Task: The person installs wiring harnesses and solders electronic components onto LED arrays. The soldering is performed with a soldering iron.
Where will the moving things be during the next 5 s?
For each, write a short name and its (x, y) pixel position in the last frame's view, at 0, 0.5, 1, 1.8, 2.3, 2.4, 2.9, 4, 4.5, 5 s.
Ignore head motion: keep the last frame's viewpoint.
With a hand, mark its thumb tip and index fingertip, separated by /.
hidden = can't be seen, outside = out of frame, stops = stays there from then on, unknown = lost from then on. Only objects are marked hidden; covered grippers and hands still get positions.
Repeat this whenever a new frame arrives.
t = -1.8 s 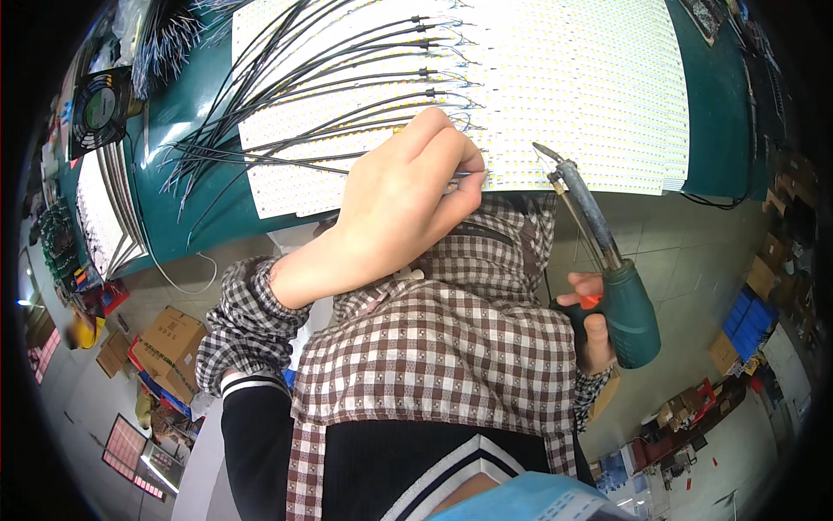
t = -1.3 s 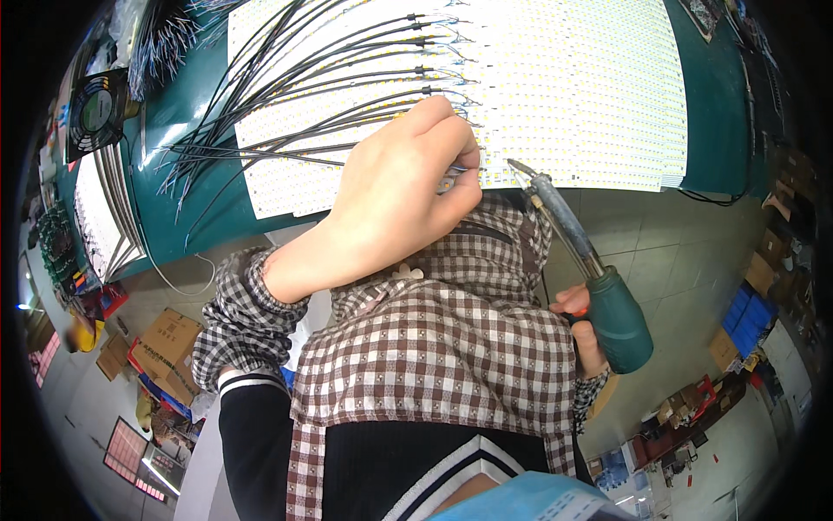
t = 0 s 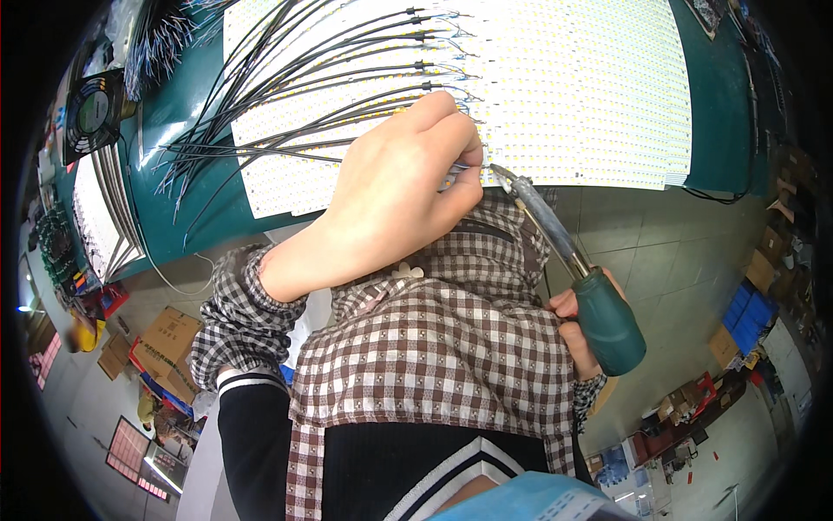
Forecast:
green soldering gun: (595, 287) (592, 288) (627, 280) (727, 136) (715, 127) (716, 128) (723, 119) (704, 85) (705, 84) (721, 100)
white LED panel with attached black wires: (448, 85) (448, 85) (448, 85) (448, 85) (445, 94) (444, 95) (395, 94) (354, 117) (239, 162) (103, 246)
left hand: (469, 174)/(462, 160) (467, 173)/(460, 159) (468, 173)/(461, 159) (302, 158)/(244, 58) (273, 166)/(253, 122) (269, 167)/(252, 133) (224, 204)/(215, 170) (289, 209)/(277, 188) (204, 282)/(195, 268) (95, 337)/(92, 326)
right hand: (546, 331)/(580, 263) (540, 334)/(580, 268) (594, 324)/(607, 267) (738, 161)/(698, 106) (733, 148)/(689, 94) (732, 150)/(688, 96) (736, 141)/(691, 87) (725, 100)/(678, 46) (723, 90)/(684, 43) (733, 109)/(710, 68)

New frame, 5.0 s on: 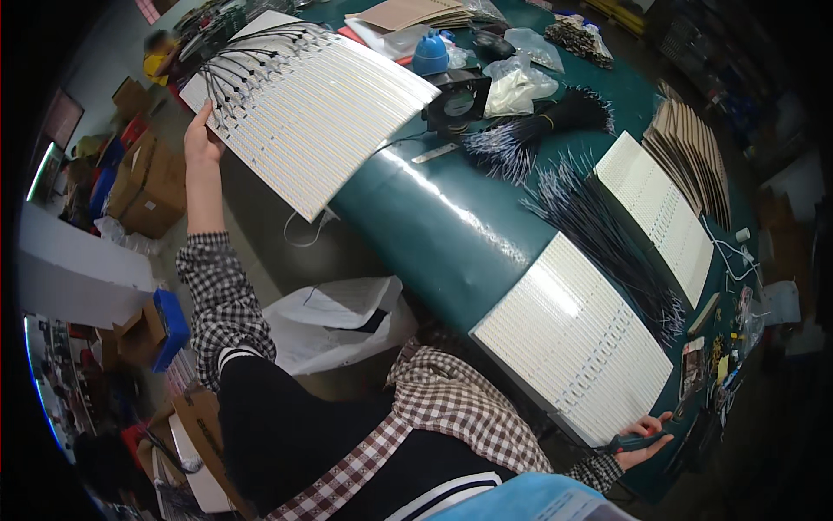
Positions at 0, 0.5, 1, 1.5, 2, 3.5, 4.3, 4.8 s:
green soldering gun: (664, 430) (663, 454) (663, 450) (657, 454) (658, 449) (656, 449) (664, 472) (680, 461)
white LED panel with attached black wires: (297, 107) (315, 109) (356, 94) stops
small bundle of black wires: hidden hidden hidden hidden (633, 276) (672, 230) (580, 367) (582, 373)
left hand: (208, 101)/(218, 96) (238, 107)/(220, 130) (598, 224)/(619, 207) (629, 276)/(638, 265) (638, 289)/(650, 282) (697, 256)/(689, 245) (597, 396)/(605, 382) (593, 395)/(604, 378)
right hand: (669, 436)/(670, 412) (670, 462)/(671, 438) (660, 463)/(660, 437) (657, 463)/(651, 435) (656, 464)/(651, 434) (657, 461)/(653, 431) (660, 486)/(659, 458) (680, 462)/(673, 452)

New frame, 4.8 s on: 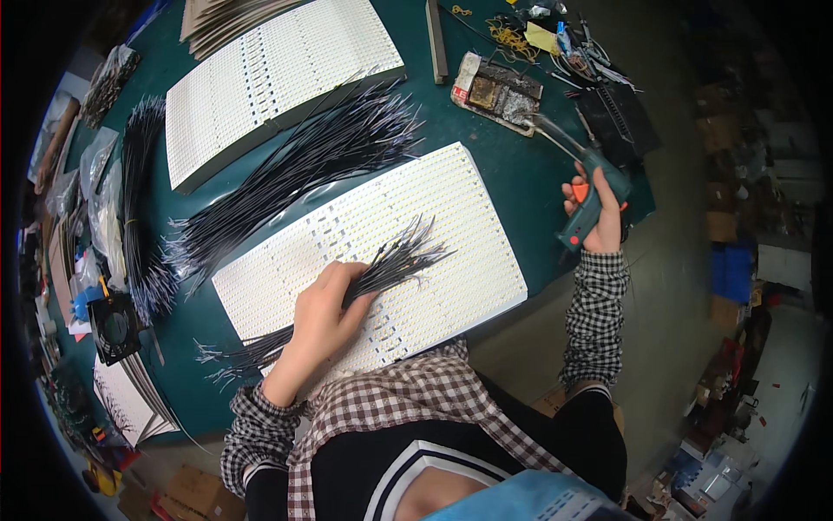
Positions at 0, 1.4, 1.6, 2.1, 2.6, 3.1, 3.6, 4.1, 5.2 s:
green soldering gun: (597, 168) (571, 188) (579, 168) (601, 153) (624, 197) (614, 204) (600, 189) (596, 217) (549, 181)
small bundle of black wires: (332, 310) (328, 316) (329, 313) (328, 315) (327, 319) (328, 315) (309, 309) (301, 315) (301, 315)
left hand: (373, 294)/(363, 272) (368, 304)/(361, 280) (369, 304)/(362, 279) (370, 303)/(363, 279) (369, 306)/(368, 281) (373, 314)/(367, 288) (370, 298)/(358, 265) (159, 240)/(143, 224) (315, 247)/(306, 233)
right hand: (598, 171)/(579, 166) (579, 201)/(578, 169) (583, 186)/(584, 154) (584, 168)/(588, 152) (623, 210)/(602, 194) (619, 212)/(585, 200) (605, 205)/(578, 183) (602, 231)/(572, 203) (567, 203)/(522, 179)

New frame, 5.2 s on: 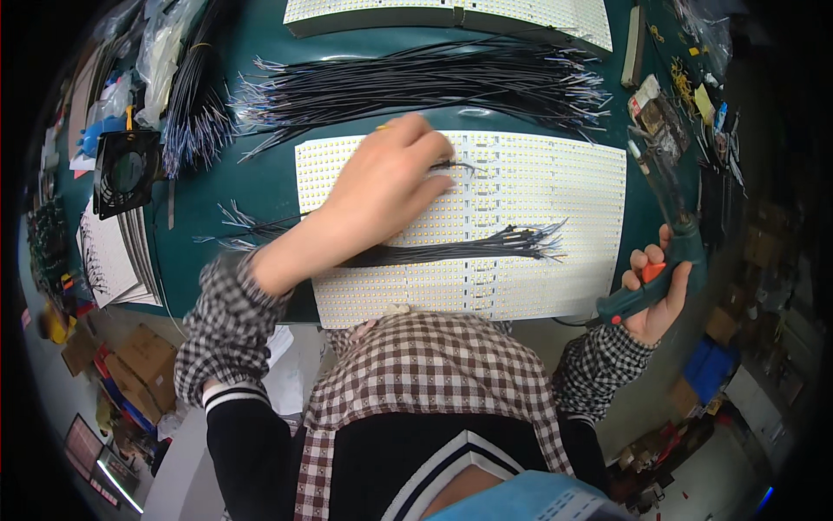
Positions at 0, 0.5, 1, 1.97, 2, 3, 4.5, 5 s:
green soldering gun: (685, 242) (659, 223) (598, 209) (590, 206) (592, 204) (597, 196) (644, 231) (632, 224)
single black wire: (345, 198) (358, 218) (393, 262) (404, 248) (404, 247) (405, 248) (341, 160) (325, 170)
left hand: (445, 179)/(442, 158) (475, 203)/(475, 192) (505, 249)/(499, 238) (501, 245)/(496, 236) (502, 247)/(497, 238) (508, 254)/(507, 247) (466, 141)/(458, 138) (465, 149)/(458, 144)
right hand: (690, 269)/(663, 224) (625, 262)/(623, 208) (530, 242)/(561, 209) (525, 238)/(540, 218) (525, 237)/(539, 218) (537, 234)/(551, 210) (624, 265)/(616, 233) (625, 251)/(612, 219)

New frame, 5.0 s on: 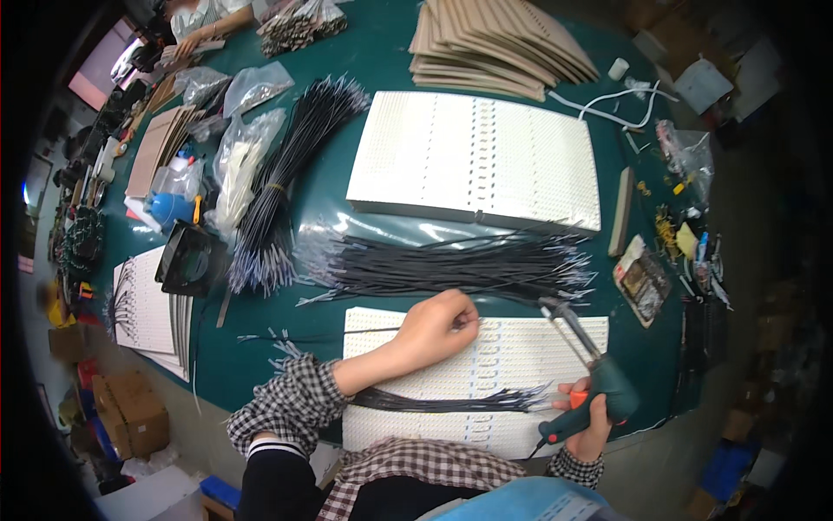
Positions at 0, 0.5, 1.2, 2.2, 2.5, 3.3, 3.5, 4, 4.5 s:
green soldering gun: (605, 374) (603, 388) (602, 396) (570, 401) (569, 400) (573, 403) (575, 402) (581, 399) (580, 398)
single black wire: (364, 331) (378, 336) (400, 327) stops
right hand: (597, 397)/(590, 372) (594, 403)/(586, 386) (597, 422)/(587, 391) (550, 426)/(546, 420) (549, 426)/(545, 422) (551, 430)/(546, 426) (554, 430)/(548, 423) (565, 427)/(559, 401) (566, 425)/(558, 399)

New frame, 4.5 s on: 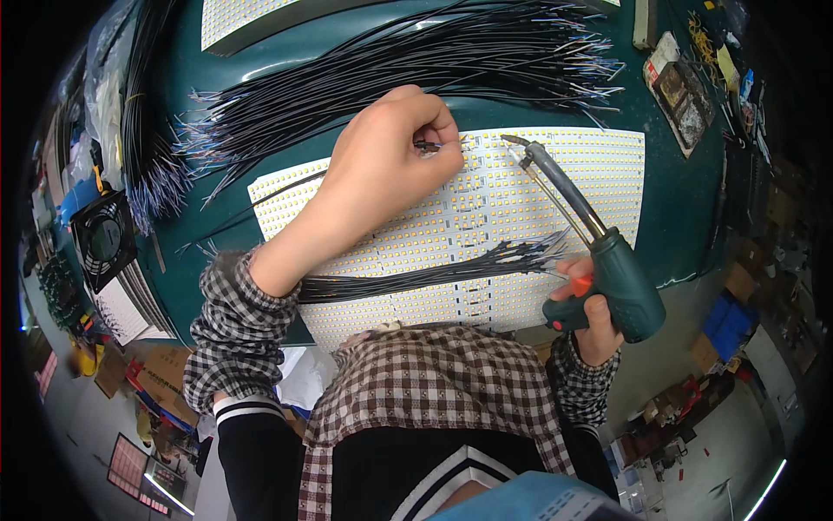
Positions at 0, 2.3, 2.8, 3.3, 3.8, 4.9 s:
green soldering gun: (614, 255) (602, 261) (633, 270) (654, 268) (648, 273) (621, 277)
single black wire: hidden hidden hidden (373, 243) (314, 225) (322, 207)
left hand: (450, 146)/(442, 140) (455, 155)/(444, 146) (460, 218)/(459, 191) (435, 232)/(430, 226) (434, 180)/(427, 168) (451, 170)/(444, 163)
right hand: (596, 301)/(581, 250) (573, 303)/(564, 281) (604, 310)/(589, 282) (638, 310)/(619, 266) (630, 317)/(629, 246) (605, 322)/(591, 270)

